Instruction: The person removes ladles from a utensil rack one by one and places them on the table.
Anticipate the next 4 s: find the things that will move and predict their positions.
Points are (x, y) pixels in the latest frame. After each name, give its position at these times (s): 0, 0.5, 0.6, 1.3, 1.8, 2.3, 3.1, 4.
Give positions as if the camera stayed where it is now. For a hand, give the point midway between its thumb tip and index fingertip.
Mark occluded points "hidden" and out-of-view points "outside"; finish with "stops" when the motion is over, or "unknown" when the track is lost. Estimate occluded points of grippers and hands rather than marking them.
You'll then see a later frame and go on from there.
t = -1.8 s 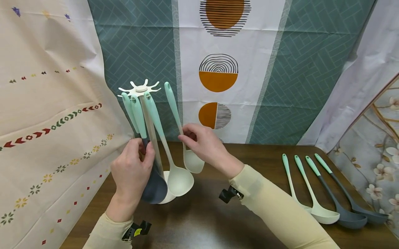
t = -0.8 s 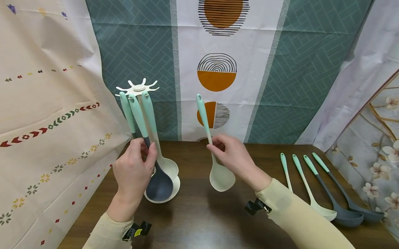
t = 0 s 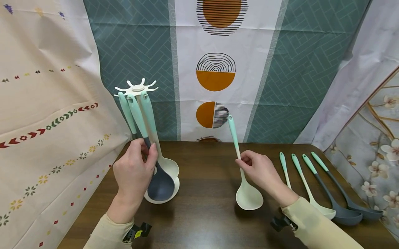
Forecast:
cream ladle with mint handle: (240, 163) (251, 166) (252, 167) (262, 170) (267, 172) (269, 175) (269, 178) (269, 180)
right hand: (236, 162) (247, 165) (249, 166) (258, 170) (263, 171) (266, 174) (267, 177) (267, 180)

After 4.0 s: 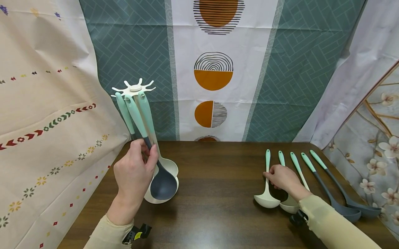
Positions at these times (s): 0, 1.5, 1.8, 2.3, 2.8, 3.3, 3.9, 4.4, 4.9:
left hand: (147, 147) (145, 147) (143, 145) (134, 143) (128, 139) (128, 140) (130, 141) (132, 143) (135, 144)
right hand: (266, 178) (253, 160) (241, 159) (220, 160) (195, 158) (178, 154) (165, 149) (157, 148) (156, 150)

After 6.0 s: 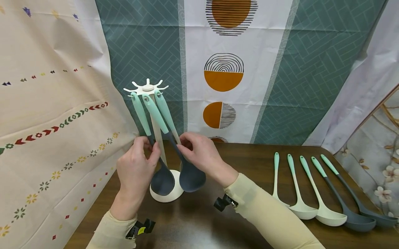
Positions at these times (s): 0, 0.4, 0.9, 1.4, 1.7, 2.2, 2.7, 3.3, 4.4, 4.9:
cream ladle with mint handle: (177, 138) (175, 137) (174, 136) (173, 135) (173, 135) (174, 135) (175, 134) (176, 134) (186, 135) (205, 139)
right hand: (176, 147) (174, 148) (171, 148) (170, 146) (170, 145) (172, 144) (173, 144) (174, 143) (184, 145) (201, 147)

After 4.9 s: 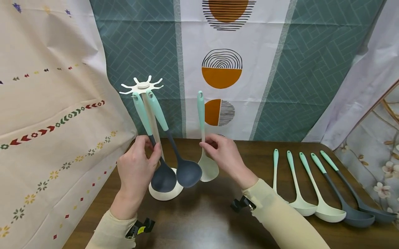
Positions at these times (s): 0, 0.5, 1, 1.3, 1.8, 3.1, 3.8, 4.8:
cream ladle with mint handle: (203, 138) (234, 144) (244, 154) (246, 156) (248, 160) (257, 167) (261, 171) (261, 175)
right hand: (199, 145) (228, 151) (237, 160) (239, 162) (241, 164) (250, 169) (255, 174) (256, 178)

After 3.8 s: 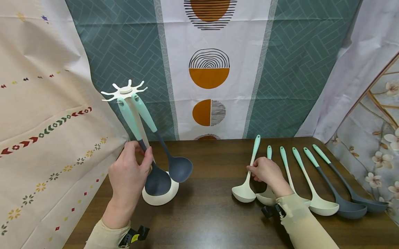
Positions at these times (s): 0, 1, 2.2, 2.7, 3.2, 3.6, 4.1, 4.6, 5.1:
cream ladle with mint handle: (250, 169) (252, 174) (238, 177) stops
dark gray ladle with mint handle: (161, 141) (161, 141) (161, 141) (161, 141) (161, 141) (161, 141) (151, 138) (156, 138) (157, 138)
right hand: (248, 172) (249, 177) (230, 155) (183, 149) (163, 147) (157, 145) (155, 148) (159, 146) (160, 146)

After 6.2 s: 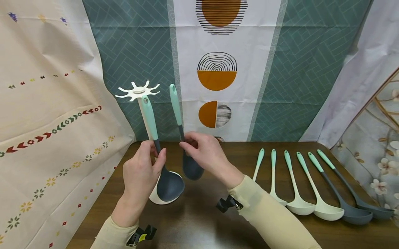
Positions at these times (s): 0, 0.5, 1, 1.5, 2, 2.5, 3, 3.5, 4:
dark gray ladle with mint handle: (182, 134) (192, 138) (204, 143) (210, 149) (216, 152) (222, 155) (224, 158) (229, 160) (235, 164)
right hand: (179, 145) (191, 148) (202, 152) (208, 156) (214, 158) (220, 160) (224, 161) (229, 163) (234, 167)

